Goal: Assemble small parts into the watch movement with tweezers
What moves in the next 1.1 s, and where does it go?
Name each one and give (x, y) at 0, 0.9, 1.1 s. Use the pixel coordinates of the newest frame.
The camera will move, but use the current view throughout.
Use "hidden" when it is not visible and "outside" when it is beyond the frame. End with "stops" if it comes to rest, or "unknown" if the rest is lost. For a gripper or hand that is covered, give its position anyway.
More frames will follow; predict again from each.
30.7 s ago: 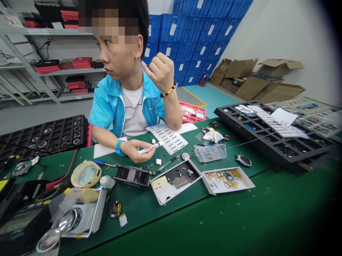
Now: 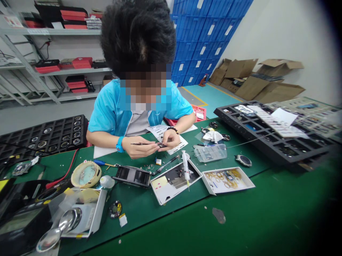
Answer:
black tweezers: (146, 144) (148, 152) (148, 152)

